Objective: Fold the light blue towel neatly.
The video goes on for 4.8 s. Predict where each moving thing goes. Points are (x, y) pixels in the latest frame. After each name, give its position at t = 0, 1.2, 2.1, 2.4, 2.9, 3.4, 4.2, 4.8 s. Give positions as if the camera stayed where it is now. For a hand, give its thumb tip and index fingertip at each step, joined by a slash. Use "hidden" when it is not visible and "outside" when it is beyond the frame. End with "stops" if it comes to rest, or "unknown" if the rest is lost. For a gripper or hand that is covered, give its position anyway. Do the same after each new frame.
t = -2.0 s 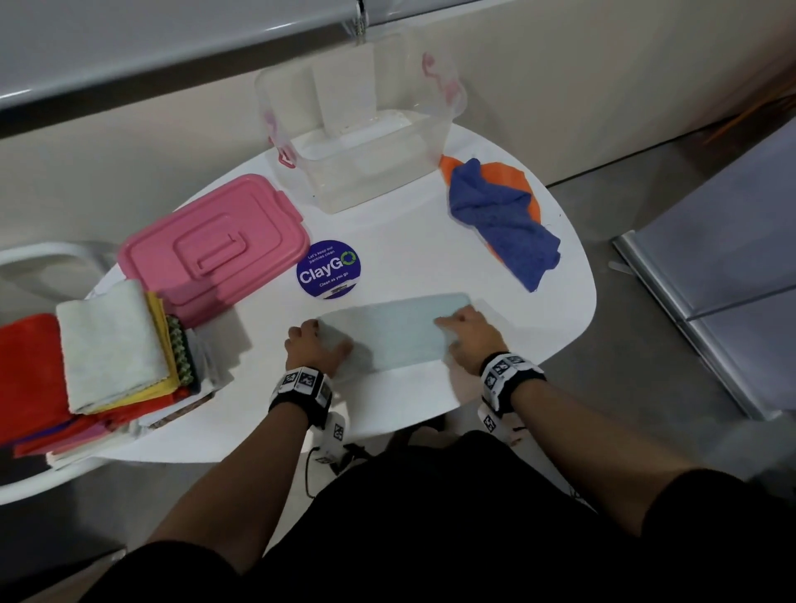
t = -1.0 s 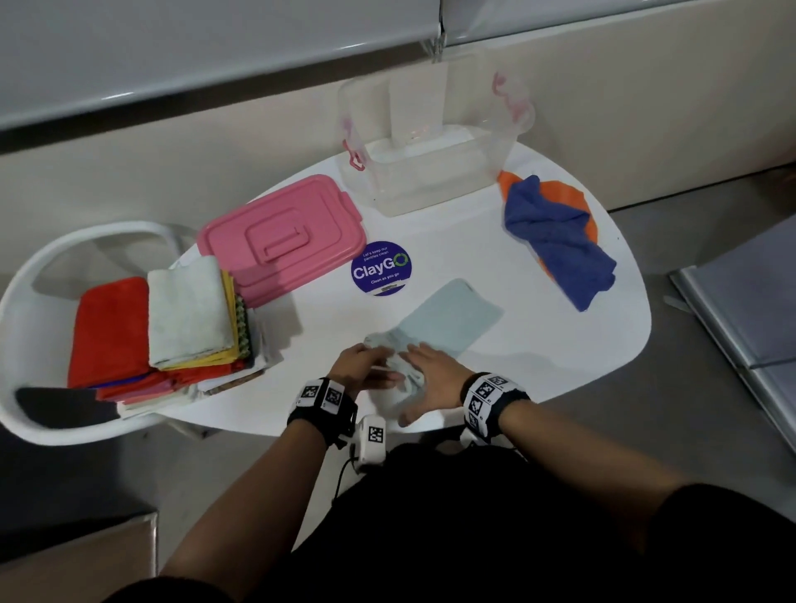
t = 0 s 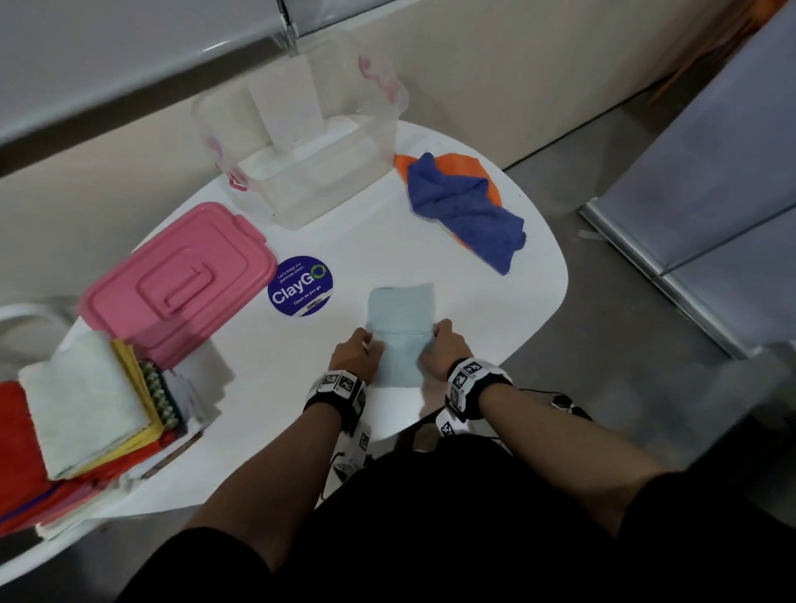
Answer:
light blue towel: (400, 334) (407, 301) (398, 303) (376, 321) (189, 378) outside outside outside
left hand: (380, 341)/(372, 345) (378, 291)/(367, 314) (389, 301)/(370, 311) (367, 293)/(345, 301) (148, 329)/(133, 339) outside (4, 430)/outside outside
right hand: (429, 350)/(436, 335) (414, 295)/(429, 302) (413, 305)/(418, 294) (376, 312)/(370, 317) (212, 379)/(207, 373) outside (64, 447)/(50, 406) (53, 407)/(42, 373)

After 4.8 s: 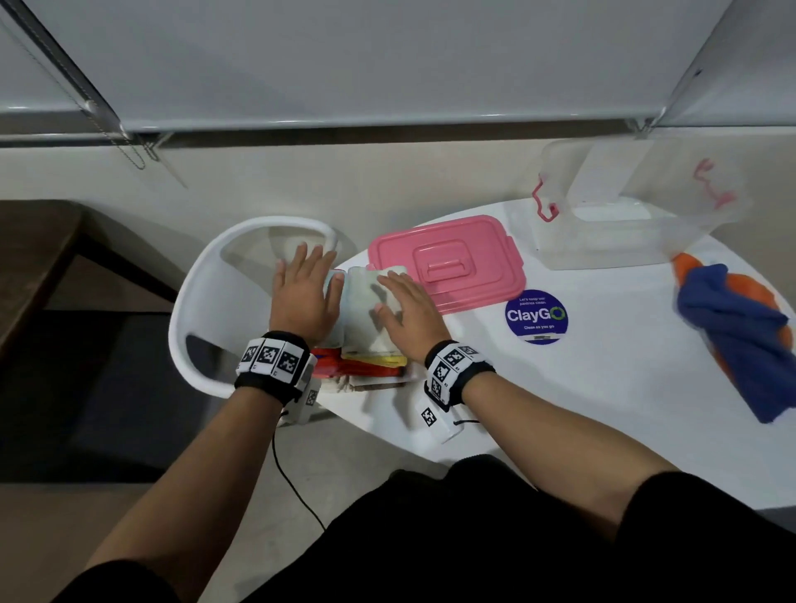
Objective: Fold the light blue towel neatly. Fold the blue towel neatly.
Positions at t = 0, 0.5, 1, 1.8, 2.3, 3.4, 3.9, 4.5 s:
dark blue towel: (739, 337) (739, 337) (737, 334) (741, 337) (720, 277) (579, 347) (572, 391) (557, 384)
left hand: (338, 276)/(333, 254) (541, 352)/(541, 345) (692, 362)/(685, 353) (767, 275)/(763, 273) outside/(790, 231) (554, 399)/(545, 388) (544, 408)/(525, 401) (502, 339)/(493, 348)
right hand: (381, 303)/(382, 276) (607, 355)/(605, 334) (781, 384)/(795, 378) (792, 372)/outside outside (668, 377)/(679, 396) (666, 406)/(658, 421) (658, 373)/(647, 384)

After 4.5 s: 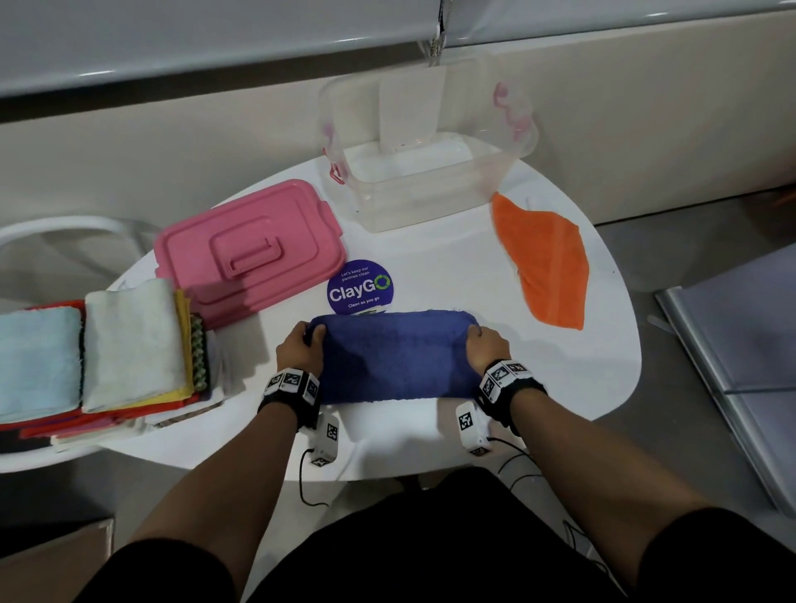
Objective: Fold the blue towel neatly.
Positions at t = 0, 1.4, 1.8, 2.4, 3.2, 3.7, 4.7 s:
dark blue towel: (393, 356) (417, 367) (421, 366) (442, 364) (443, 345) (443, 338) (398, 401)
left hand: (319, 328)/(316, 338) (384, 364)/(366, 369) (374, 363)/(360, 336) (387, 422)/(413, 386) (411, 344)/(399, 350) (411, 332)/(398, 339) (357, 366)/(327, 372)
right hand: (477, 327)/(475, 336) (434, 391)/(417, 379) (424, 399)/(430, 395) (454, 434)/(441, 401) (469, 353)/(480, 338) (479, 324)/(481, 320) (412, 396)/(419, 374)

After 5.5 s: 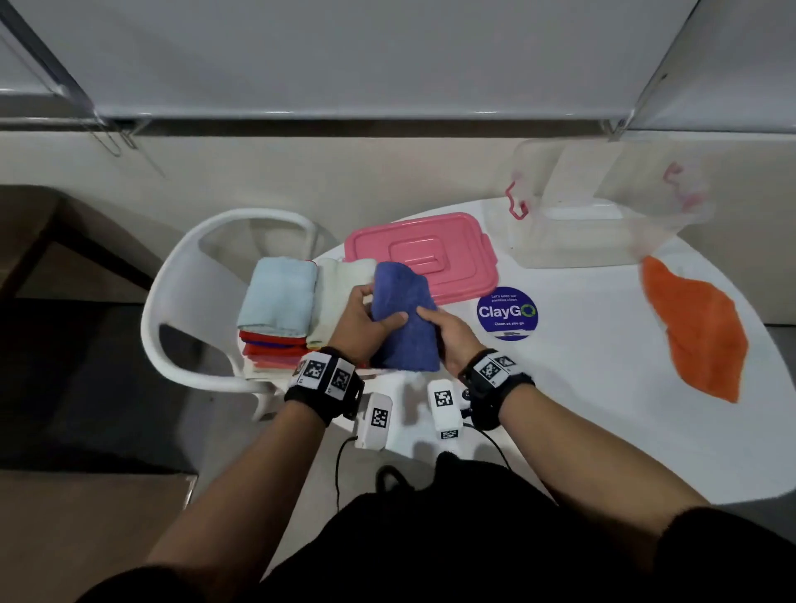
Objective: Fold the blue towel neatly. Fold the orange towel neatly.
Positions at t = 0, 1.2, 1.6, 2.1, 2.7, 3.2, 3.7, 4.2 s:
dark blue towel: (404, 316) (339, 297) stops
orange towel: (696, 327) (696, 327) (696, 327) (696, 327) (693, 320) (700, 317) (636, 330) (611, 369)
left hand: (402, 318)/(382, 298) (286, 293)/(279, 274) (305, 267)/(302, 255) (502, 358)/(503, 353) (589, 376)/(576, 349) (649, 374)/(624, 331) (673, 313)/(650, 305) (601, 346)/(583, 341)
right hand: (414, 313)/(405, 311) (307, 322)/(316, 285) (356, 281)/(362, 262) (570, 359)/(576, 344) (703, 394)/(698, 375) (682, 346)/(676, 349) (678, 272)/(671, 277) (649, 346)/(654, 346)

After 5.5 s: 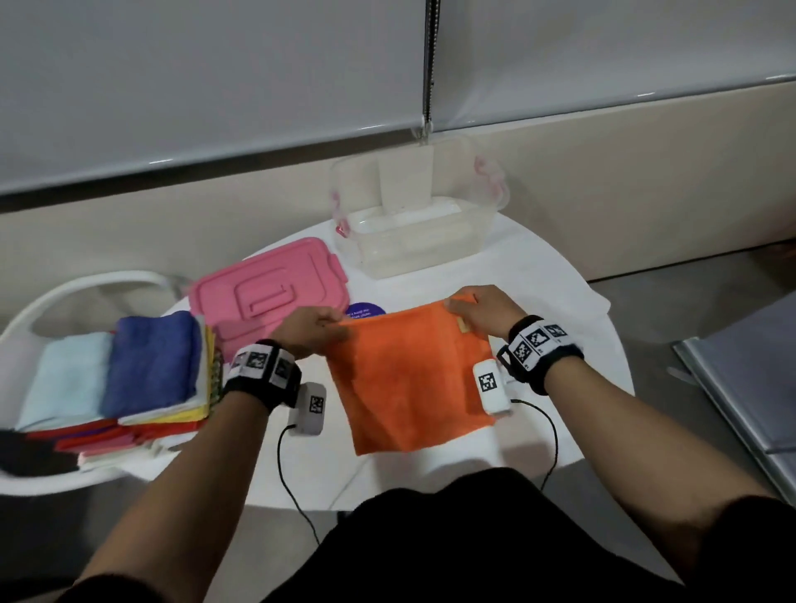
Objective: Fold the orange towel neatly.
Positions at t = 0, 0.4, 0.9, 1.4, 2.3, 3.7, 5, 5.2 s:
orange towel: (410, 375) (396, 373) (394, 376) (394, 391) (418, 390) (427, 394) (435, 395) (408, 403)
left hand: (355, 335)/(349, 329) (342, 376)/(350, 371) (349, 382)/(333, 374) (365, 394)/(339, 380) (374, 402)/(363, 416) (402, 418)/(406, 397) (426, 385)/(406, 377) (406, 387)/(389, 375)
right hand: (445, 303)/(448, 313) (446, 358)/(441, 358) (452, 371)/(443, 369) (443, 390)/(438, 371) (365, 451)/(384, 423) (428, 437)/(424, 413) (455, 379)/(453, 349) (416, 394)/(412, 391)

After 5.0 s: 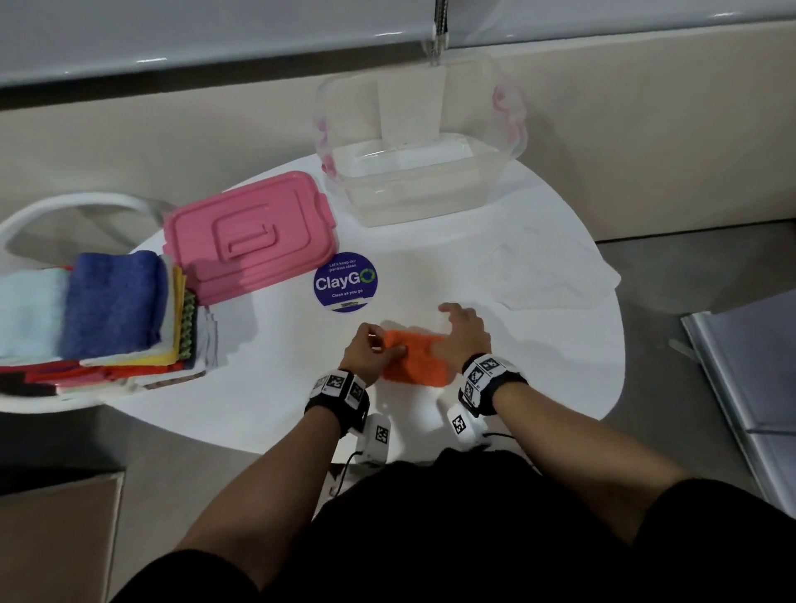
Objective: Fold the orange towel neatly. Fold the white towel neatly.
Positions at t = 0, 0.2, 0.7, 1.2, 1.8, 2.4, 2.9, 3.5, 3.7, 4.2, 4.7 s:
orange towel: (415, 357) (386, 364) (169, 277) (71, 293) (82, 293) (57, 301) stops
white towel: (555, 275) (555, 275) (555, 275) (555, 275) (555, 275) (555, 275) (559, 274) (446, 284) (433, 282) (370, 265) (372, 369)
left hand: (405, 349)/(385, 339) (379, 353)/(365, 337) (124, 273)/(91, 254) (27, 291)/(4, 273) (9, 276)/outside (283, 319)/(287, 309) (409, 330)/(401, 310) (436, 315)/(434, 304) (406, 267)/(406, 267) (320, 281)/(321, 268) (319, 376)/(316, 386)
right hand: (436, 345)/(439, 313) (390, 360)/(388, 355) (156, 305)/(169, 283) (39, 325)/(63, 307) (99, 299)/(103, 293) (346, 306)/(333, 300) (524, 318)/(530, 288) (460, 305)/(463, 301) (473, 284)/(467, 279) (425, 276)/(419, 276) (410, 356)/(411, 349)

